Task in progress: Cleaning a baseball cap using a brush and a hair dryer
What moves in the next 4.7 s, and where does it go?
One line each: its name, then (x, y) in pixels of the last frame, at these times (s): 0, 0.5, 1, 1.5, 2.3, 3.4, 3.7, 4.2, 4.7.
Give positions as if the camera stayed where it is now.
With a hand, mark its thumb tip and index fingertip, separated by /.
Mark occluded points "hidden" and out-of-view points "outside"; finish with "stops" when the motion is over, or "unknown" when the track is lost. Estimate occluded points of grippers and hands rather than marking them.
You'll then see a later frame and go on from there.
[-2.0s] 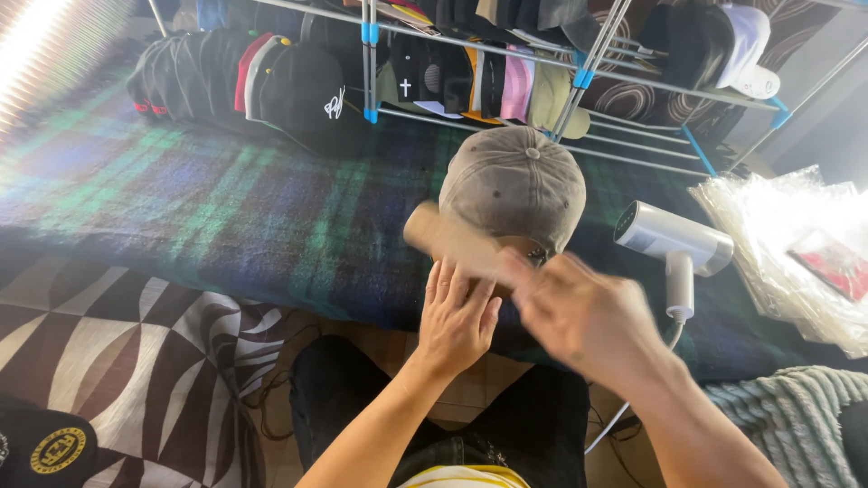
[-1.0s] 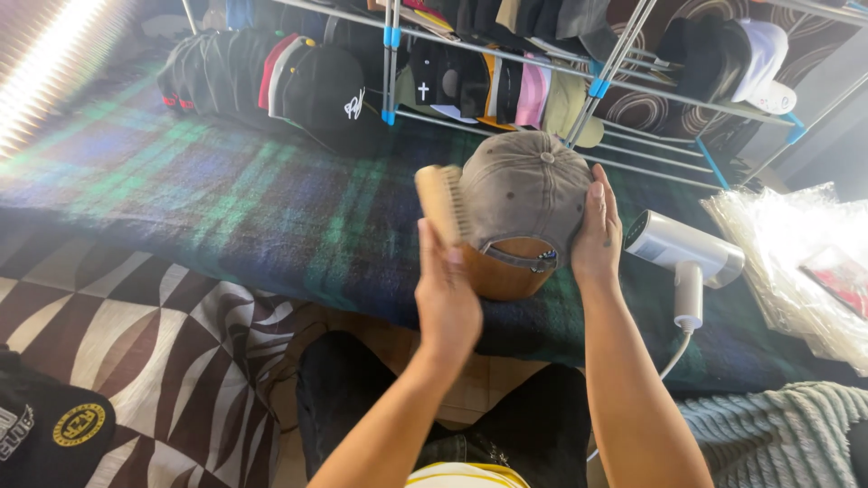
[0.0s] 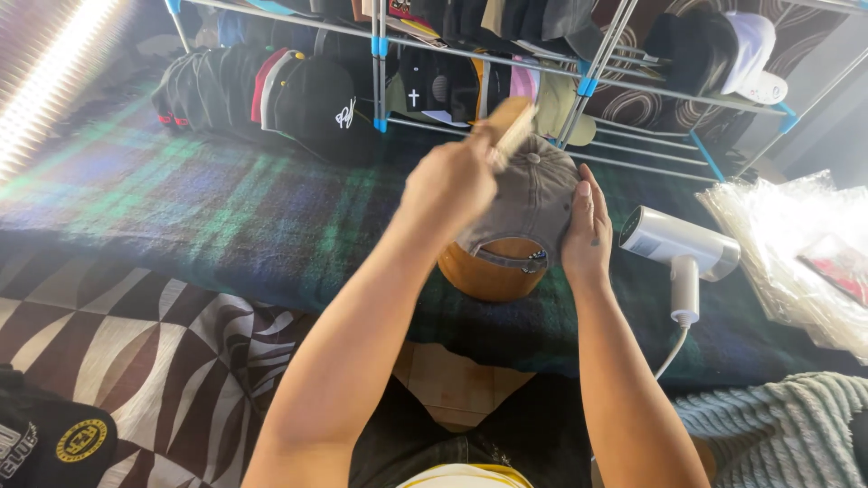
wooden bristle brush: (505, 133) (451, 174) (444, 187) (506, 127) (423, 244) (509, 208) (562, 151) (525, 227) (608, 249)
left hand: (493, 162)/(496, 135) (445, 208)/(432, 178) (444, 230)/(428, 195) (488, 151)/(489, 144) (418, 265)/(412, 241) (508, 264)/(481, 229) (487, 268)/(452, 226) (486, 268)/(452, 227) (488, 255)/(457, 214)
right hand: (582, 188)/(582, 166) (582, 187)/(583, 167) (567, 184)/(579, 165) (564, 169)/(570, 154) (566, 176)/(570, 158) (537, 281)/(543, 233) (591, 184)/(599, 172) (555, 256)/(554, 243) (607, 276)/(592, 285)

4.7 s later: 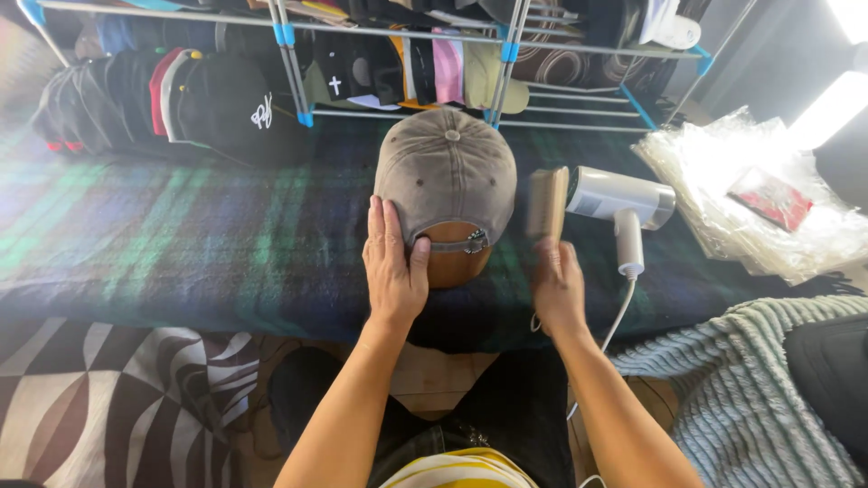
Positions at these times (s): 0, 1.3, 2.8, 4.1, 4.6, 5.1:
wooden bristle brush: (548, 214) (523, 124) (487, 108) (533, 232) (511, 144) (536, 194)
right hand: (550, 241)/(538, 252) (557, 143)/(545, 167) (512, 130)/(507, 134) (536, 267)/(546, 248) (533, 177)/(521, 175) (548, 220)/(543, 209)

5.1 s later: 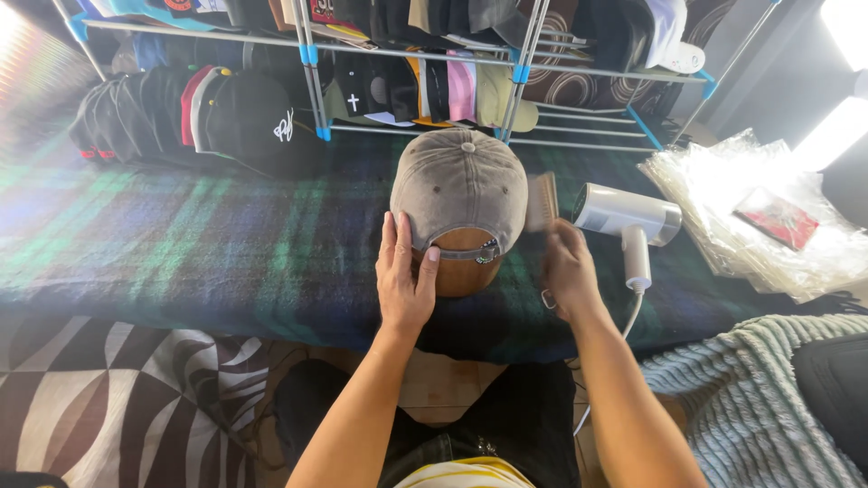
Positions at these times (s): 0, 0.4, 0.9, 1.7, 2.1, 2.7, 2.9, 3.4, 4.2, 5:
wooden bristle brush: (545, 209) (558, 183) (543, 109) (550, 134) (525, 108) (541, 191) (531, 180) (590, 158) (455, 115) (480, 204)
left hand: (435, 252)/(401, 216) (437, 252)/(406, 219) (469, 279)/(478, 253) (466, 282)/(477, 255) (467, 282)/(479, 256) (465, 281)/(477, 254) (467, 281)/(479, 255) (467, 283)/(473, 255) (457, 143)/(439, 107) (464, 250)/(454, 186)
right hand: (556, 233)/(551, 223) (578, 226)/(580, 206) (566, 126)/(565, 109) (582, 149)/(559, 142) (559, 105)/(549, 98) (558, 208)/(552, 204) (550, 205)/(536, 191) (599, 208)/(605, 180) (513, 158)/(506, 145) (503, 151)/(500, 131)

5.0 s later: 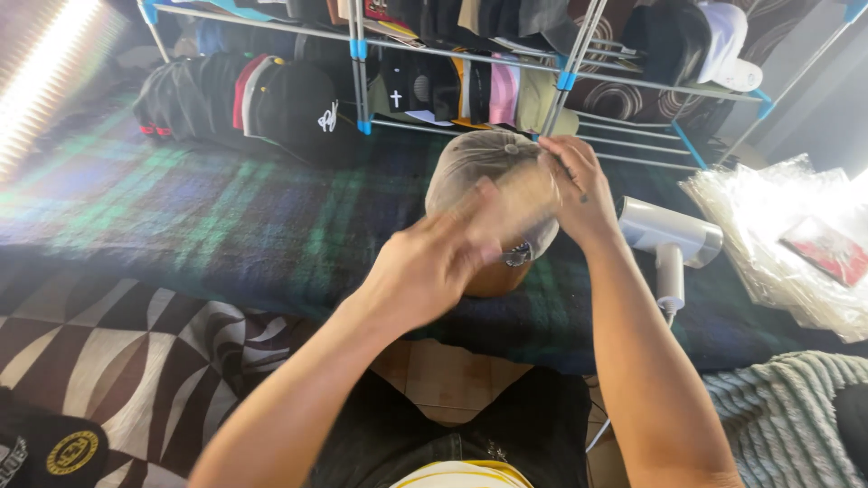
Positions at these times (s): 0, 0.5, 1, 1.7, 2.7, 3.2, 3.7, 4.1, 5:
wooden bristle brush: (515, 206) (440, 229) (504, 130) (433, 184) (406, 176) (482, 137) (409, 227) (411, 249) (420, 172)
left hand: (495, 251)/(491, 187) (466, 262)/(418, 224) (501, 157)/(493, 122) (442, 213)/(420, 182) (406, 201)/(390, 171) (475, 166)/(470, 122) (393, 232)/(398, 229) (412, 270)/(397, 250) (418, 208)/(405, 172)

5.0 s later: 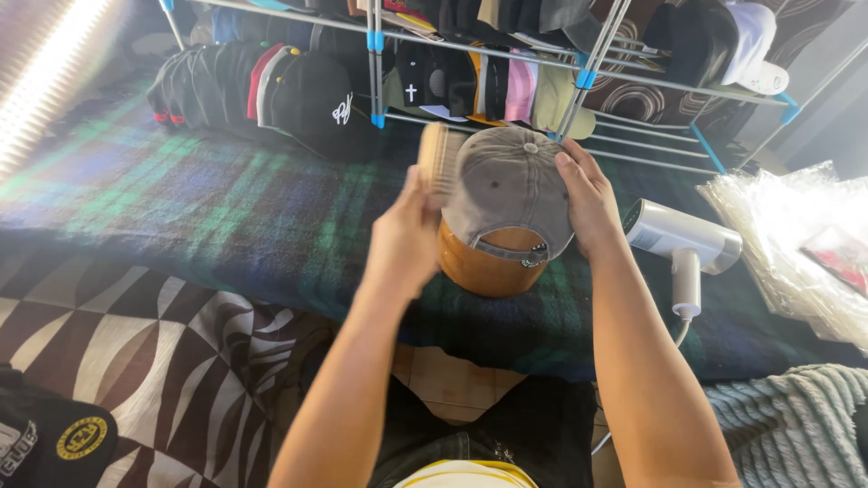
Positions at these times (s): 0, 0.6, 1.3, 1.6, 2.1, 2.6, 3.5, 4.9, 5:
wooden bristle brush: (435, 169) (471, 164) (526, 136) (510, 213) (455, 278) (613, 203) (588, 184) (585, 247) (585, 251)
left hand: (432, 206)/(421, 169) (476, 206)/(459, 162) (502, 256)/(477, 224) (475, 278)/(466, 248) (469, 284)/(475, 254) (464, 231)/(447, 196) (459, 238)/(445, 203) (444, 136)/(459, 139) (469, 170)/(450, 130)
right hand: (550, 154)/(557, 140) (546, 159)/(552, 144) (535, 212)/(534, 154) (571, 237)/(537, 213) (501, 305)/(485, 289) (617, 262)/(625, 229) (603, 206)/(593, 197) (610, 157)/(559, 152) (583, 172)/(560, 150)

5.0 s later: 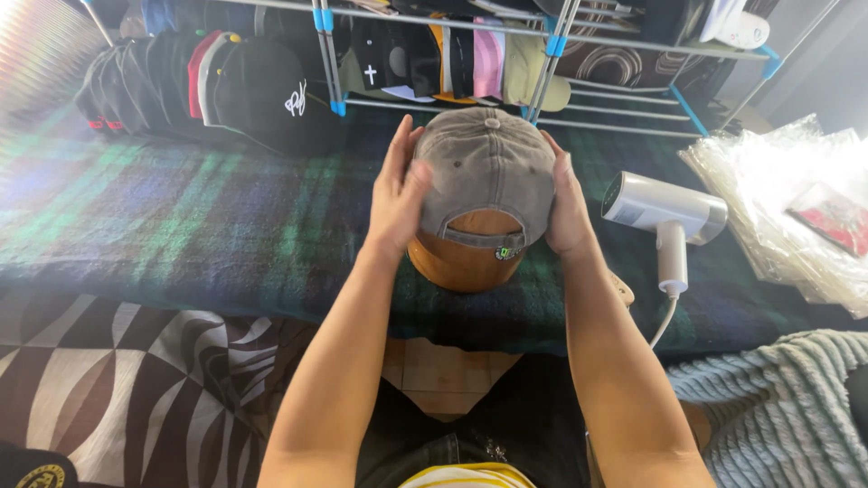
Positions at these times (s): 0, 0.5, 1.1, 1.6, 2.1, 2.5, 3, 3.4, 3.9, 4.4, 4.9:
white hair dryer: (667, 216) (667, 216) (688, 199) (567, 177) (106, 141) (244, 54) (376, 43) (356, 57) (303, 123) (308, 172) (291, 193)
left hand: (430, 161)/(407, 117) (411, 198)/(366, 146) (413, 253)/(398, 211) (606, 296)/(574, 247) (240, 206)/(242, 181) (310, 104)/(302, 76) (405, 72)/(383, 24) (391, 74)/(373, 51) (352, 142)/(334, 147) (340, 194)/(337, 208) (322, 226)/(307, 227)
right hand: (554, 154)/(530, 129) (612, 163)/(614, 138) (677, 251)/(688, 237) (551, 269)/(618, 232) (537, 159)/(541, 130) (499, 115)/(494, 94) (505, 116)/(489, 106) (509, 120)/(491, 108) (498, 126)/(489, 109) stops

